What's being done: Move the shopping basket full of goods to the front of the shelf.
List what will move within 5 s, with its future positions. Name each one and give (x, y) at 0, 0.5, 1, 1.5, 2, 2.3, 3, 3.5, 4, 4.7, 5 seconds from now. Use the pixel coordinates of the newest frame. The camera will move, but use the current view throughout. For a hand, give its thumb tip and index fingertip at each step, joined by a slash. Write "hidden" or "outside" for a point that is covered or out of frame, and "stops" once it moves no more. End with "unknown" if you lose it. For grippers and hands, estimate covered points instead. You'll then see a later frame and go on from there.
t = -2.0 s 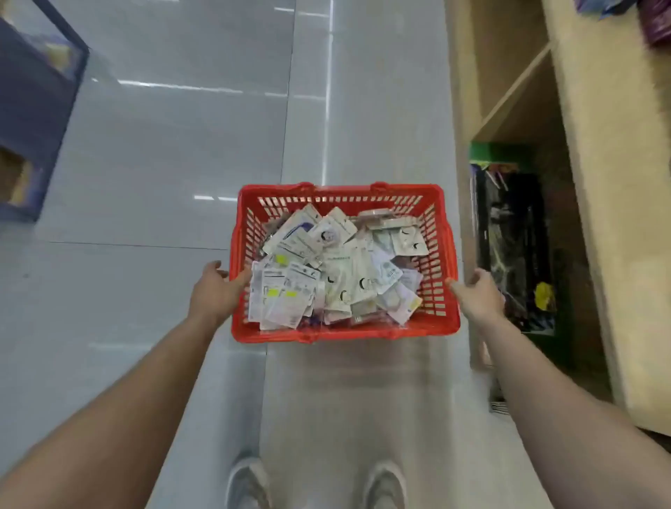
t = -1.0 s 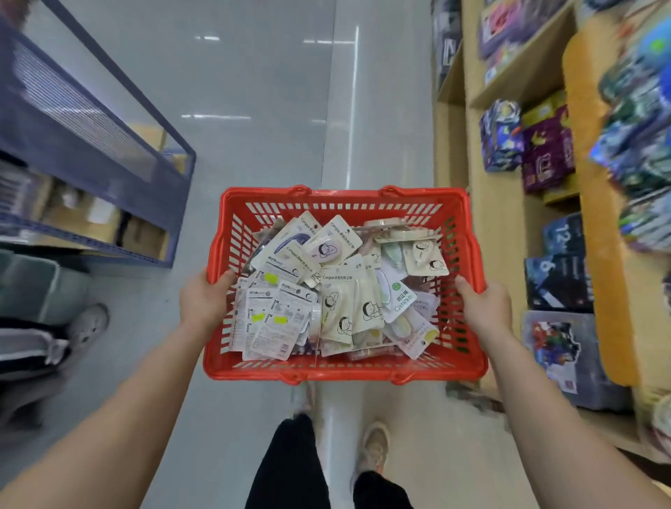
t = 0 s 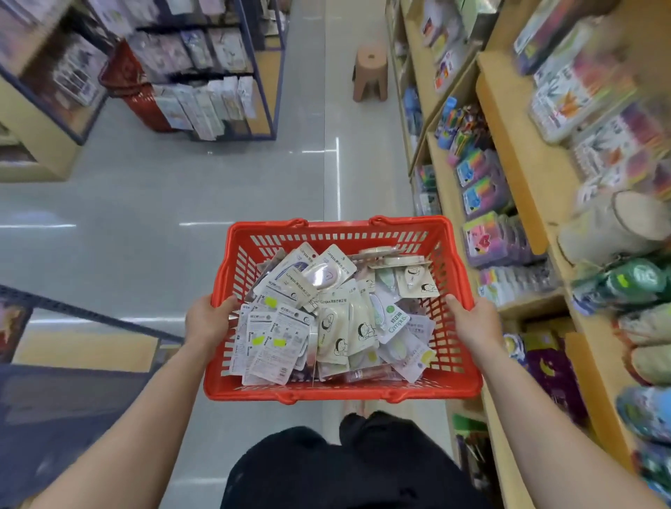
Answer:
red shopping basket: (343, 310) (342, 173) (344, 87) (349, 23) outside outside outside outside (308, 30) (301, 79) (301, 79)
left hand: (236, 293)/(235, 299) (261, 146)/(258, 153) (277, 51)/(275, 59) outside outside outside outside outside (304, 25)/(305, 28) (301, 78)/(300, 86) (310, 63)/(306, 69)
right hand: (448, 294)/(446, 303) (418, 129)/(418, 139) (405, 41)/(405, 52) outside outside outside outside outside outside (299, 44)/(297, 44) (306, 56)/(300, 59)

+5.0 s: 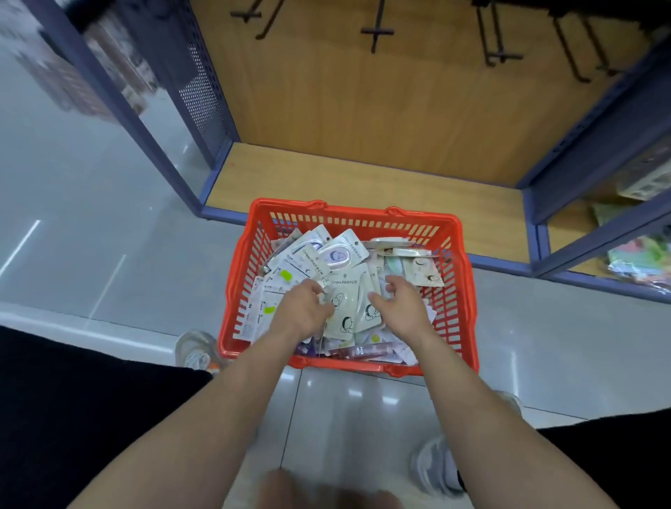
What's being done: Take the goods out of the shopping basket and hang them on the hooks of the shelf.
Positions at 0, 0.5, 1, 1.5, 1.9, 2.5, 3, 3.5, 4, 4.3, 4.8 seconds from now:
white correction tape pack: (341, 310) (332, 292) (352, 276) (362, 260) (360, 223) (167, 11) (30, 2) outside outside stops
white correction tape pack: hidden hidden hidden hidden (335, 250) (248, 145) (115, 85) (86, 110) (97, 98) (105, 95) (148, 67)
left hand: (333, 305)/(321, 293) (337, 308)/(330, 294) (369, 288)/(358, 276) (360, 261)/(358, 248) (354, 231)/(351, 228) (272, 148)/(245, 106) (140, 87)/(102, 55) (108, 110)/(74, 81) (119, 98)/(83, 73) (127, 97)/(97, 73) (88, 92)/(70, 72)
right hand: (369, 294)/(385, 280) (349, 292)/(358, 287) (377, 287)/(373, 278) (369, 259)/(367, 247) (363, 246)/(361, 234) (313, 144)/(317, 136) (222, 97)/(221, 98) (174, 61)/(182, 60) (173, 80)/(186, 80) (135, 121)/(146, 113) (166, 92)/(175, 83)

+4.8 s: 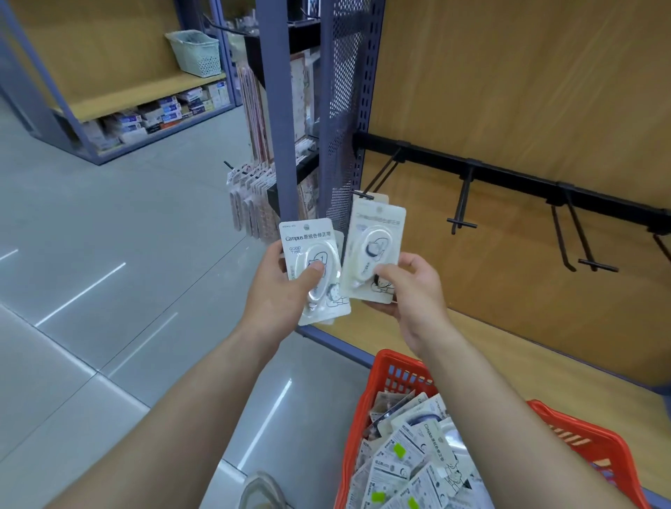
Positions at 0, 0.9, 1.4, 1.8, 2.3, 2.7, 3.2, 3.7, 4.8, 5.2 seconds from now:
white correction tape pack: (373, 252) (368, 230) (371, 213) (371, 213) hidden hidden hidden hidden hidden hidden
white correction tape pack: (315, 270) (313, 275) (323, 275) (341, 274) (363, 234) (368, 227) (379, 224) (379, 224) hidden hidden
white correction tape pack: hidden hidden hidden (301, 267) (308, 274) (313, 274) (350, 241) (353, 229) (366, 221) (366, 221)
left hand: (317, 262)/(306, 241) (317, 266)/(300, 246) (330, 268)/(304, 245) (321, 267)/(302, 245) (308, 272)/(298, 251) (312, 272)/(302, 251) (352, 239)/(350, 219) (346, 223)/(354, 206) (471, 482)/(454, 445) outside/(474, 489)
right hand: (374, 268)/(380, 259) (368, 243)/(381, 239) (360, 263)/(355, 273) (348, 276)/(352, 277) (365, 232)/(374, 235) (372, 227)/(380, 233) (397, 276)/(404, 270) (395, 290)/(400, 286) outside outside

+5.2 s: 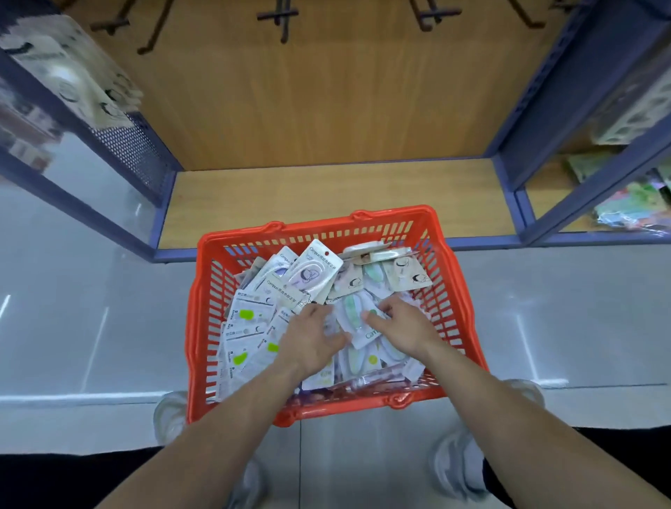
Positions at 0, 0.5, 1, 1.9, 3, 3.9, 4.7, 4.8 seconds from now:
white correction tape pack: (406, 273) (406, 273) (403, 271) (409, 284) (391, 283) (334, 305) (77, 215) (68, 204)
pink correction tape pack: (347, 279) (347, 279) (356, 283) (367, 292) (364, 297) hidden hidden hidden
green correction tape pack: (359, 318) (366, 312) (366, 304) (366, 304) (366, 304) (394, 334) (125, 238) (121, 230)
left hand: (350, 333)/(332, 308) (350, 320)/(334, 302) (363, 304)/(344, 273) (377, 319)/(360, 287) (372, 297)/(351, 270) (329, 297)/(315, 281) (158, 213)/(132, 191) (148, 208)/(121, 186)
right hand: (362, 313)/(378, 311) (373, 317)/(381, 308) (395, 289)/(409, 270) (407, 302)/(408, 288) (394, 289)/(387, 281) (379, 315)/(394, 304) (187, 218)/(180, 205) (179, 213)/(177, 201)

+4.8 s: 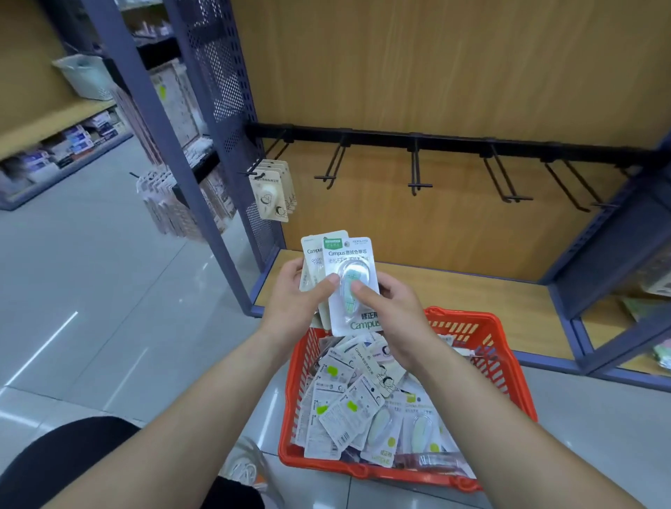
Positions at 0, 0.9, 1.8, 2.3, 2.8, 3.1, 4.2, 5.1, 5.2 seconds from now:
white correction tape pack: (316, 268) (341, 254) (324, 249) (276, 212) (266, 198) stops
pink correction tape pack: hidden (312, 238) (295, 237) (232, 255) (241, 247) (273, 237) (332, 201) stops
green correction tape pack: (352, 287) (410, 234) (410, 211) stops
left hand: (337, 276)/(322, 261) (336, 240)/(321, 229) (317, 241)/(303, 228) (230, 251)/(230, 238) (234, 245)/(225, 234) (258, 241)/(254, 222) (313, 268)/(309, 259) (369, 371)/(364, 357) (369, 368)/(363, 355)
right hand: (353, 283)/(348, 276) (412, 234)/(411, 232) (333, 248)/(337, 246) (277, 211)/(280, 205) (271, 204)/(282, 204) (273, 235)/(275, 230) (351, 252)/(363, 248) (389, 349)/(397, 346) (389, 352)/(395, 346)

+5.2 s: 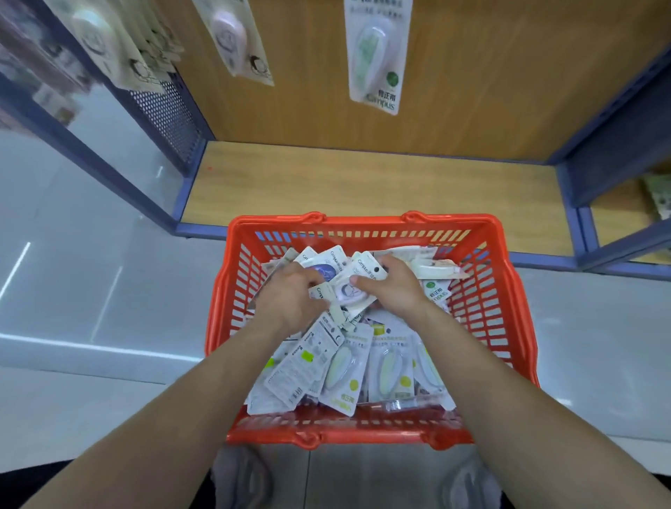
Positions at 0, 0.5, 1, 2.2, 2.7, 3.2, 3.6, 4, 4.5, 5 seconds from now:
pink correction tape pack: (326, 297) (315, 271) (304, 266) (402, 282) (395, 258) (420, 197) (473, 169) (399, 192) (322, 142) (218, 58)
purple correction tape pack: (353, 284) (356, 287) (353, 288) (366, 249) (366, 215) (338, 194) (326, 181) (335, 180) (165, 158) (40, 128)
left hand: (327, 299)/(319, 282) (311, 251)/(308, 252) (305, 281)/(299, 263) (411, 320)/(381, 227) (397, 290)/(376, 208) (359, 236)/(343, 174) (325, 215)/(297, 176) (368, 192)/(332, 167) (191, 169)/(168, 145) (82, 150)/(61, 119)
right hand: (352, 278)/(360, 268) (358, 272)/(370, 257) (355, 278)/(367, 263) (423, 276)/(430, 190) (403, 255)/(414, 169) (429, 197)/(424, 181) (483, 167)/(466, 148) (419, 200)/(404, 171) (326, 140)/(333, 126) (218, 39)/(228, 37)

